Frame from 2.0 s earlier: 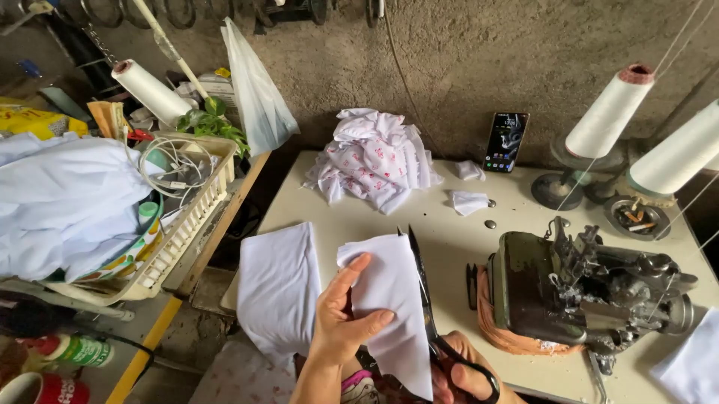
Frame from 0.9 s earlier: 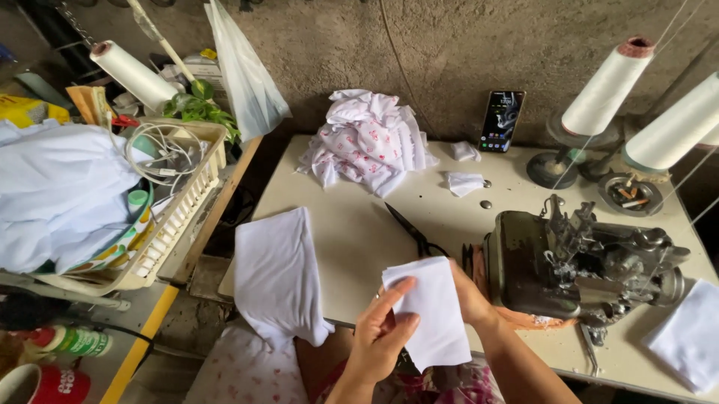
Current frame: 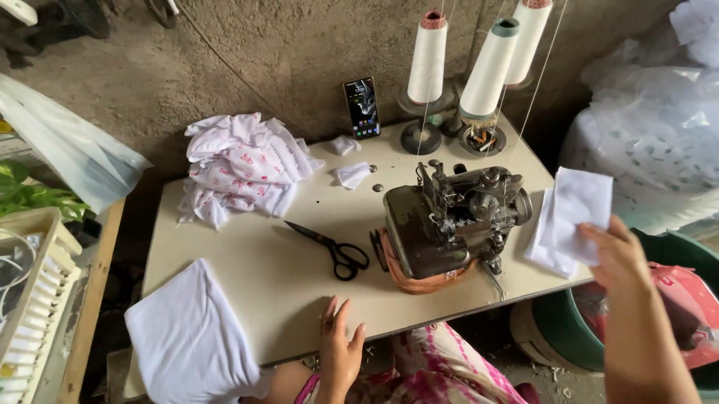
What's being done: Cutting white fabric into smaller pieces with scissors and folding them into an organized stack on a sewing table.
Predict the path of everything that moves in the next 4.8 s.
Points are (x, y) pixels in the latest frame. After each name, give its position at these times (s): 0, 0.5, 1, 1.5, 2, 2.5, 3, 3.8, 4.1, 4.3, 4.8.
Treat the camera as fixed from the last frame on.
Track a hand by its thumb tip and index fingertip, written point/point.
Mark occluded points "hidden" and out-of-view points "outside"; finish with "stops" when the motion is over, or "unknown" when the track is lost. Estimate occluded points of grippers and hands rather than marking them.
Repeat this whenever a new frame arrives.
small folded white fabric piece: (582, 213) (557, 238) stops
large white fabric piece: (191, 334) (191, 334) (212, 341) (212, 336) (232, 309) (243, 281) (253, 294) stops
left hand: (362, 325)/(349, 301) (250, 292)/(248, 275) (206, 285)/(198, 280) (167, 294)/(175, 281) (110, 297)/(135, 282) (129, 257)/(139, 247) (159, 314)/(152, 299) (268, 342)/(265, 350) (258, 344)/(259, 355) (267, 338)/(264, 371) (239, 294)/(251, 310)
right hand: (583, 226)/(585, 215) (567, 232)/(598, 215) (324, 327)/(318, 289) (277, 370)/(268, 318) (355, 302)/(349, 279) (343, 279)/(338, 265) (311, 352)/(293, 342) (336, 282)/(333, 262) (339, 274)/(337, 253) (343, 318)/(337, 269) (332, 302)/(327, 273)

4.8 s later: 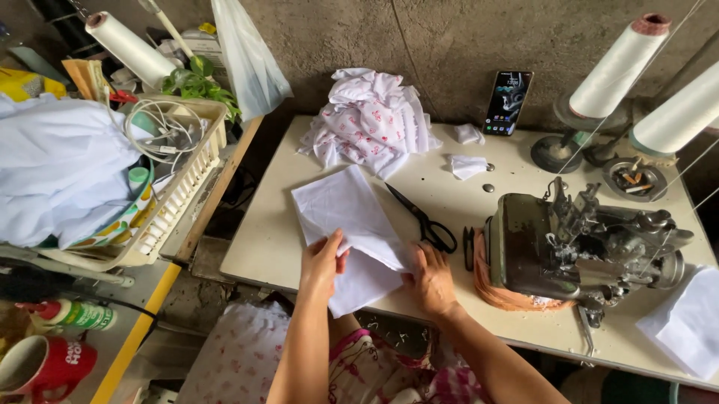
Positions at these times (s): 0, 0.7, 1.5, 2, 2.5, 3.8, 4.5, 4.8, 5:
black scissors: (424, 220) (424, 220) (424, 220) (424, 220) (424, 220) (437, 269) (450, 339) (439, 321) (438, 314)
left hand: (341, 230)/(345, 248) (334, 301)/(344, 315) (316, 246)/(292, 240) (295, 208)/(279, 194) (361, 190)/(354, 170) (339, 311)/(348, 296) (332, 265)/(322, 290) (330, 267)/(315, 292) (337, 298)/(337, 308)
right hand: (405, 276)/(412, 248) (419, 278)/(412, 270) (367, 268)/(373, 230) (364, 267)/(371, 224) (363, 266)/(374, 223) (439, 300)/(453, 283) (492, 344)/(462, 386) (467, 318)/(442, 359) (466, 312)/(439, 351)

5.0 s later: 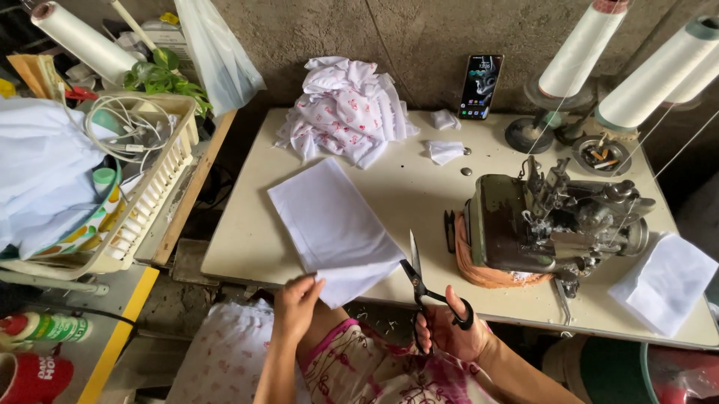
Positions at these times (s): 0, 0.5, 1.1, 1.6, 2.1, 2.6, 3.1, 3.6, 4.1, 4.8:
black scissors: (422, 291) (410, 305) (410, 290) (417, 293) (414, 291) (414, 292) (415, 299) (412, 296) (414, 292) (411, 274)
large white fabric piece: (335, 229) (334, 226) (333, 227) (332, 229) (335, 228) (334, 228) (332, 230) (337, 238) (343, 245) (351, 253)
left hand: (323, 283)/(323, 293) (322, 255)/(328, 254) (320, 274)/(322, 266) (330, 302)/(328, 292) (325, 288)/(316, 294) (383, 278)/(367, 243) (381, 275)/(372, 239) (374, 283)/(373, 253) (385, 291)/(382, 265) (395, 307)/(389, 276)
right hand: (449, 286)/(425, 326) (441, 304)/(408, 343) (443, 297)/(403, 327) (456, 294)/(419, 330) (453, 291)/(416, 328) (451, 293)/(419, 328) (432, 304)/(431, 331) (427, 298)/(425, 327) (427, 292)/(424, 322) (437, 268)/(410, 307)

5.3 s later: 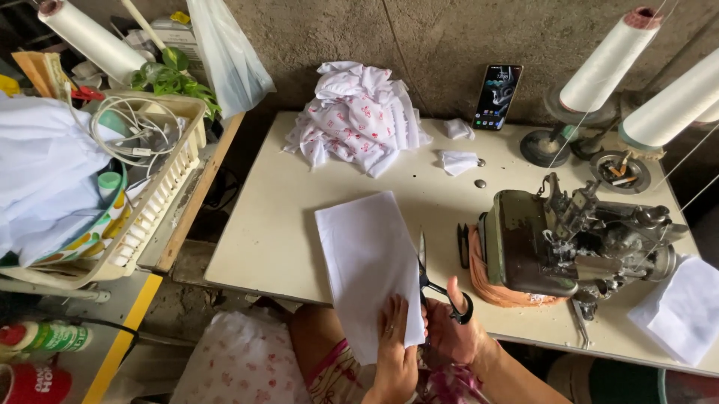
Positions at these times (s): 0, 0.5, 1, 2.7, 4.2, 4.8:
black scissors: (426, 282) (425, 272) (424, 265) (364, 201) (386, 205) (396, 221)
large white fabric piece: (368, 273) (371, 276) (373, 277) (391, 284) (334, 233) (331, 225)
left hand: (411, 332)/(403, 301) (407, 338)/(403, 305) (406, 337)/(401, 304) (390, 339)/(390, 325) (631, 342)/(622, 325) (351, 274)/(361, 250)
right hand: (453, 276)/(425, 316) (448, 270)/(424, 306) (440, 261)/(426, 289) (387, 215)/(378, 201) (404, 225)/(406, 214) (414, 246)/(411, 244)

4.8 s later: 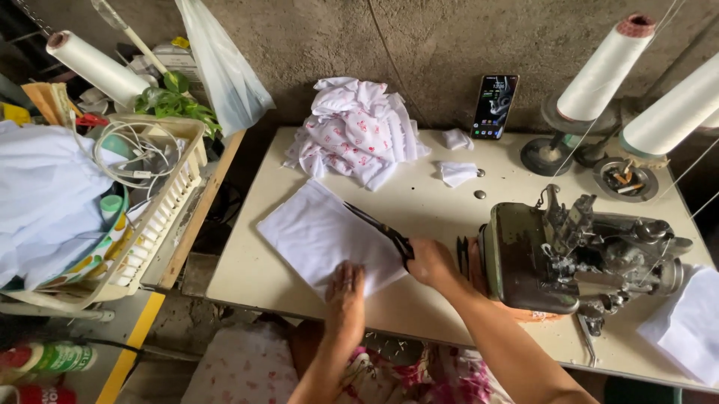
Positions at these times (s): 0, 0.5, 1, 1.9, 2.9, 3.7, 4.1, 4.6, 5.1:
black scissors: (394, 236) (445, 331) (435, 355) (419, 333) (404, 308) (393, 292) (384, 275) (372, 247) (361, 226)
large white fabric piece: (330, 240) (327, 258) (326, 260) (325, 257) (327, 261) (329, 267) stops
left hand: (350, 289)/(360, 265) (390, 306)/(382, 282) (383, 298)/(383, 295) (386, 294)/(371, 266) (383, 301)/(373, 276) (373, 309)/(374, 287) (370, 315)/(372, 290) (371, 312)/(376, 302) (367, 310)/(370, 294)
right hand: (413, 261)/(410, 258) (443, 370)/(453, 373) (462, 366)/(456, 403) (428, 332)/(434, 366) (411, 308)/(417, 343) (401, 288)/(400, 328) (390, 264)/(392, 301) (378, 233)/(382, 269) (363, 209)/(369, 245)

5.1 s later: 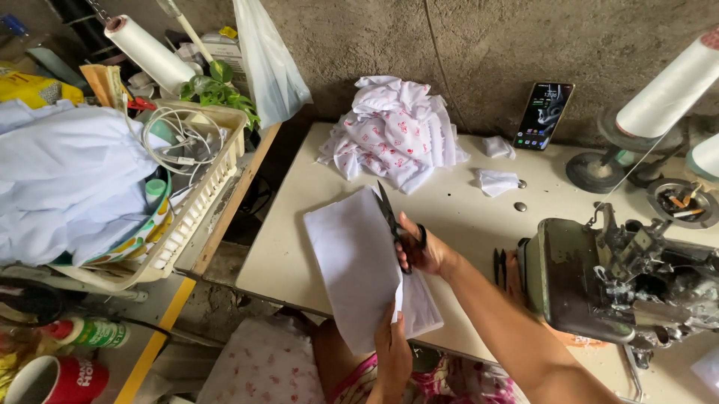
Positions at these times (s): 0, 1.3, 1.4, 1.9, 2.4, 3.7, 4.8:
black scissors: (397, 230) (489, 389) (487, 387) (474, 376) (466, 355) (434, 313) (409, 264)
left hand: (397, 315)/(399, 299) (420, 319)/(413, 306) (421, 325)/(416, 318) (429, 308)/(427, 309) (432, 315)/(423, 303) (418, 318)/(421, 315) (416, 313)/(416, 310)
right hand: (401, 213)/(403, 250) outside (506, 403)/outside (497, 402)/outside (478, 365)/(471, 401) (443, 310)/(438, 349) (415, 249)/(416, 288)

